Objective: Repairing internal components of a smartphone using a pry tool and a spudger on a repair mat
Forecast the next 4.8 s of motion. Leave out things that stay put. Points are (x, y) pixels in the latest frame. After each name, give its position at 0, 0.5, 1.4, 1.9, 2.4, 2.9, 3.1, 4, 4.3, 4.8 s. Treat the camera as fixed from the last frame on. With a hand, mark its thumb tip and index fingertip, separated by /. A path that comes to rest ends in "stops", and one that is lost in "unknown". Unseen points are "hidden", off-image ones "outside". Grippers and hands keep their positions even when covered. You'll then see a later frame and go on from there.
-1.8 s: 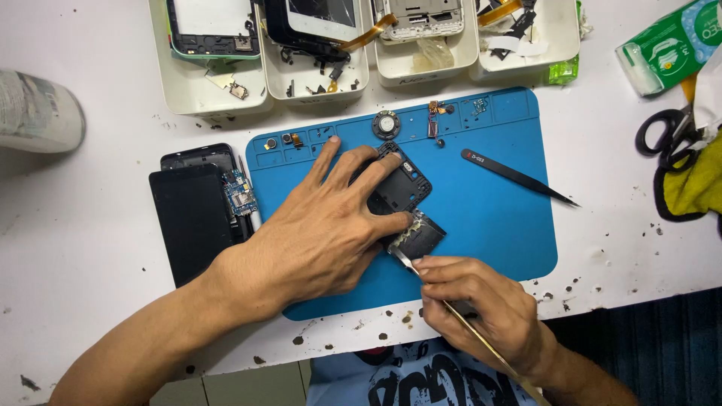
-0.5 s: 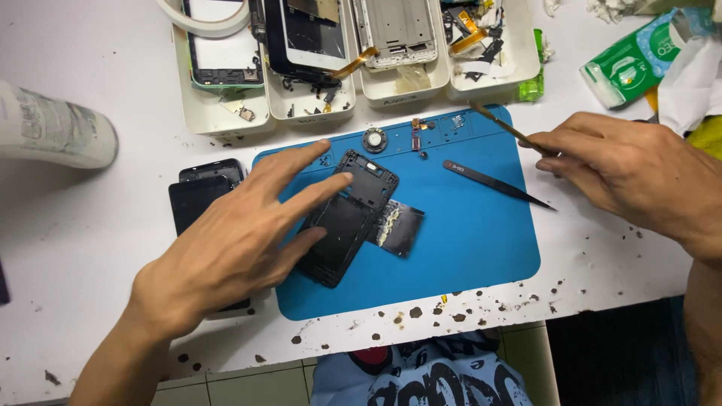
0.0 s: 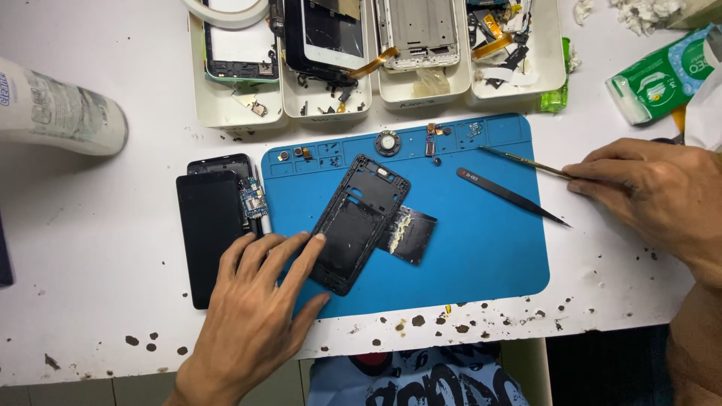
metal spudger: (547, 169) (537, 162) (535, 146) stops
black tweezers: (510, 196) (510, 196) (479, 202) (482, 164) (481, 163) (477, 165) (477, 161) (483, 161) (483, 163) (489, 157)
black plastic phone frame: (357, 224) (367, 233) (375, 233) stops
black foil sheet with white adhesive residue: (408, 235) (423, 228) stops
left hand: (326, 297)/(320, 237) (313, 297)/(297, 294) (382, 295)/(400, 210) (387, 282)/(406, 223) (389, 278)/(404, 221) (389, 271)/(404, 221) (389, 268)/(405, 221) stops
right hand: (570, 187)/(567, 169) (536, 217)/(546, 176) (489, 240)/(468, 211) (465, 196)/(469, 170) (467, 190)/(473, 164) (460, 193)/(466, 170) (460, 191)/(467, 166) (463, 188)/(472, 162) (461, 190)/(473, 166) (473, 181)/(484, 156)

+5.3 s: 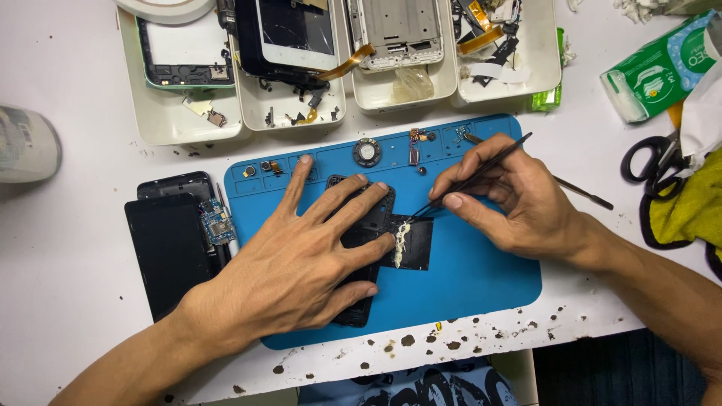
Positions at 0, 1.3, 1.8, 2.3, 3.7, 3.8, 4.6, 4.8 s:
black tweezers: (472, 175) (468, 178) (485, 183) (472, 185) (487, 171) (471, 186) (474, 181) (475, 187)
right hand: (450, 204)/(462, 176) (441, 199)/(454, 179) (452, 205)/(470, 186) (440, 205)/(454, 187) (458, 191)/(472, 172) (443, 206)/(455, 185) stops

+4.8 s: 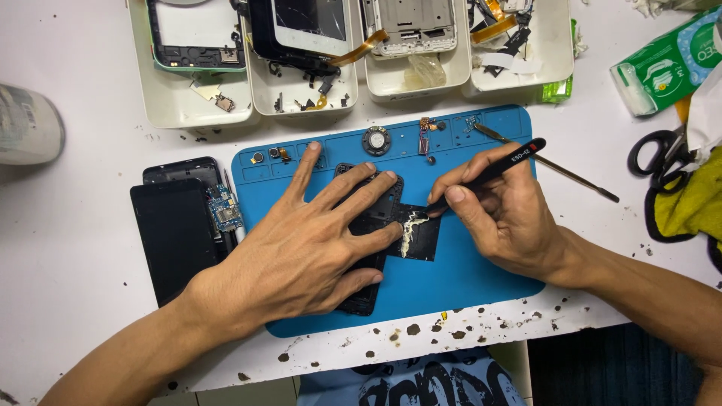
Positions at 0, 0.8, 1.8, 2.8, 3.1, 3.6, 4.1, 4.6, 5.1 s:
black tweezers: (485, 176) (489, 169) (489, 174) (497, 164) (484, 179) (486, 177) (486, 175) (489, 170) (478, 183)
right hand: (450, 194)/(467, 176) (459, 184)/(475, 166) (455, 191)/(471, 173) (472, 174)/(484, 159) (450, 197)/(465, 178) (452, 193)/(467, 175) (452, 193)/(468, 175) (465, 185)/(477, 167) (445, 198)/(460, 181)

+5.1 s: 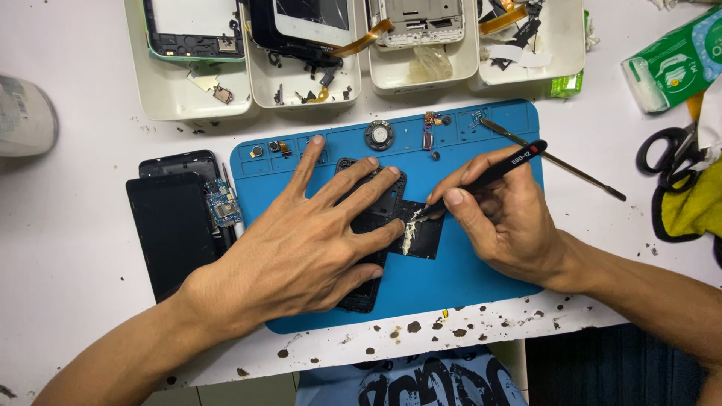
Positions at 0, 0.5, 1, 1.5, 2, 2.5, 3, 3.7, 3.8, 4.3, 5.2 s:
black tweezers: (484, 180) (483, 179) (525, 167) (484, 184) (497, 184) (482, 186) (495, 172) (484, 186) stops
right hand: (449, 196)/(465, 178) (450, 195)/(465, 178) (491, 180)/(512, 164) (448, 201)/(467, 181) (462, 201)/(482, 182) (447, 203)/(464, 183) (467, 187)/(481, 170) (448, 204)/(467, 185) stops

